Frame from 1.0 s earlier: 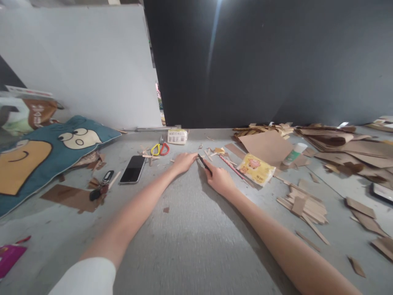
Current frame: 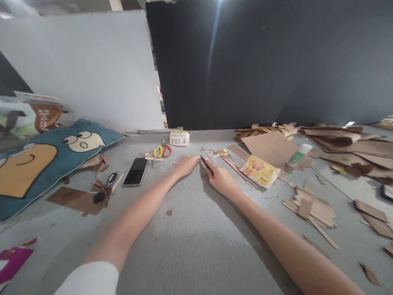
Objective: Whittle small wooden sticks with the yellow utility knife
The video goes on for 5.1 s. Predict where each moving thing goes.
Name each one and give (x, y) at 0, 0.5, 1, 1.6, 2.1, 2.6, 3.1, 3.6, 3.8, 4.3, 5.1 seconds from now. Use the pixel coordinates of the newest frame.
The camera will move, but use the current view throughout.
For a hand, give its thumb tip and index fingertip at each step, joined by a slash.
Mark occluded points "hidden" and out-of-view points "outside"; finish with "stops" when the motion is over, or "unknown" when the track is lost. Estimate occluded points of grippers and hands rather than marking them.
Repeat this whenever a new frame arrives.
small wooden stick: (200, 160) (201, 159) (200, 160) (200, 160) (201, 161) (200, 160) (200, 160) (200, 160) (198, 161) (194, 155) (197, 154)
left hand: (200, 160)/(201, 162) (200, 160)/(200, 164) (201, 160)/(199, 165) (199, 160)/(198, 164) (201, 161)/(199, 166) (201, 161)/(201, 164) (201, 158)/(197, 165) (200, 157)/(197, 164) (198, 156)/(195, 162) (199, 150)/(194, 156) (201, 152)/(199, 152)
right hand: (209, 171)/(206, 162) (209, 172)/(207, 162) (208, 171)/(206, 161) (211, 172)/(207, 162) (211, 171)/(209, 164) (210, 169)/(207, 162) (210, 170)/(208, 162) (210, 170)/(208, 162) (209, 170)/(208, 162) (208, 168)/(205, 161) (206, 163)/(205, 156)

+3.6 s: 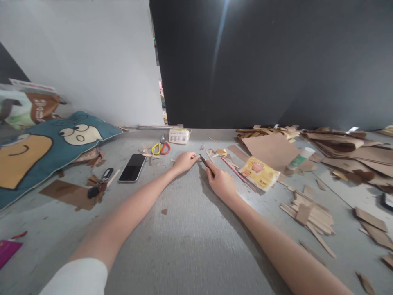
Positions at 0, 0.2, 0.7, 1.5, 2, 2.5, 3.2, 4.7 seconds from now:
yellow utility knife: (206, 164) (205, 164) (203, 160) (203, 157) (203, 157) (206, 154) (209, 153) (199, 154)
small wooden stick: (199, 159) (197, 159) (192, 153) (196, 152) (194, 155) (194, 149) stops
left hand: (199, 156)/(195, 163) (197, 155)/(194, 161) (198, 149)/(193, 155) (200, 151)/(198, 151) (193, 158)/(190, 159) (192, 149)/(189, 154) (190, 148)/(190, 151) (193, 151)/(193, 154)
right hand: (208, 170)/(207, 161) (207, 170)/(206, 161) (207, 167)/(204, 160) (204, 162)/(204, 155) (204, 163)/(205, 156) (207, 161)/(208, 161) (209, 160)/(210, 158) (201, 161)/(200, 153)

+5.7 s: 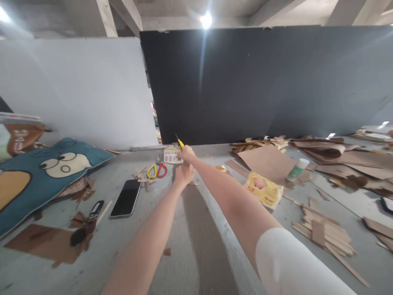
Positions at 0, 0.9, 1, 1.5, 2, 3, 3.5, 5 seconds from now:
yellow utility knife: (180, 142) (180, 146) (198, 158) (209, 173) (207, 175) (203, 174) stops
small white packet: (173, 155) (121, 156) stops
right hand: (178, 158)/(182, 151) (181, 154)/(183, 153) (198, 163)/(198, 159) (210, 177)/(207, 168) (209, 180)/(206, 169) (206, 179)/(204, 173) stops

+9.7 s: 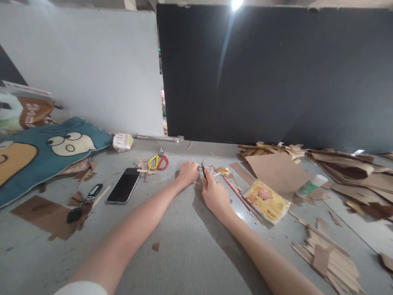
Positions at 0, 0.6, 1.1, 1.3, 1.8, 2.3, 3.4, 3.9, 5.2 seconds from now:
small wooden stick: (201, 166) (186, 168) (186, 161) (191, 165) (194, 168) (195, 166) (195, 168) (195, 169) (189, 162)
left hand: (196, 170)/(196, 171) (187, 166)/(186, 175) (185, 164)/(183, 175) (189, 166)/(189, 175) (191, 169)/(193, 177) (193, 169)/(193, 179) (190, 172)/(192, 180) (190, 174)/(191, 182) (189, 168)/(191, 172)
right hand: (205, 181)/(205, 173) (206, 179)/(203, 172) (206, 175)/(202, 175) (208, 174)/(204, 175) (203, 177)/(197, 175) (204, 178)/(200, 173) (201, 176)/(197, 184) (203, 182)/(199, 177) (203, 179)/(199, 173)

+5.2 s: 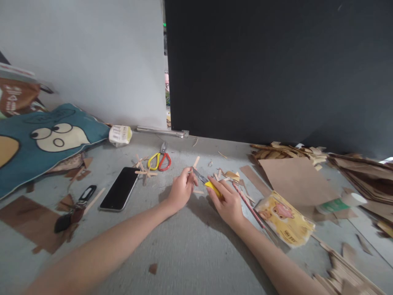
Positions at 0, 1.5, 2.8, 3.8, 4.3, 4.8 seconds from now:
small wooden stick: (195, 165) (192, 164) (199, 170) (201, 171) (196, 175) (200, 173)
left hand: (194, 173)/(196, 176) (191, 166)/(191, 174) (196, 172)/(187, 182) (199, 175)/(188, 183) (199, 177)/(188, 182) (195, 189)/(191, 186)
right hand: (210, 187)/(205, 178) (215, 183)/(212, 187) (207, 186)/(206, 185) stops

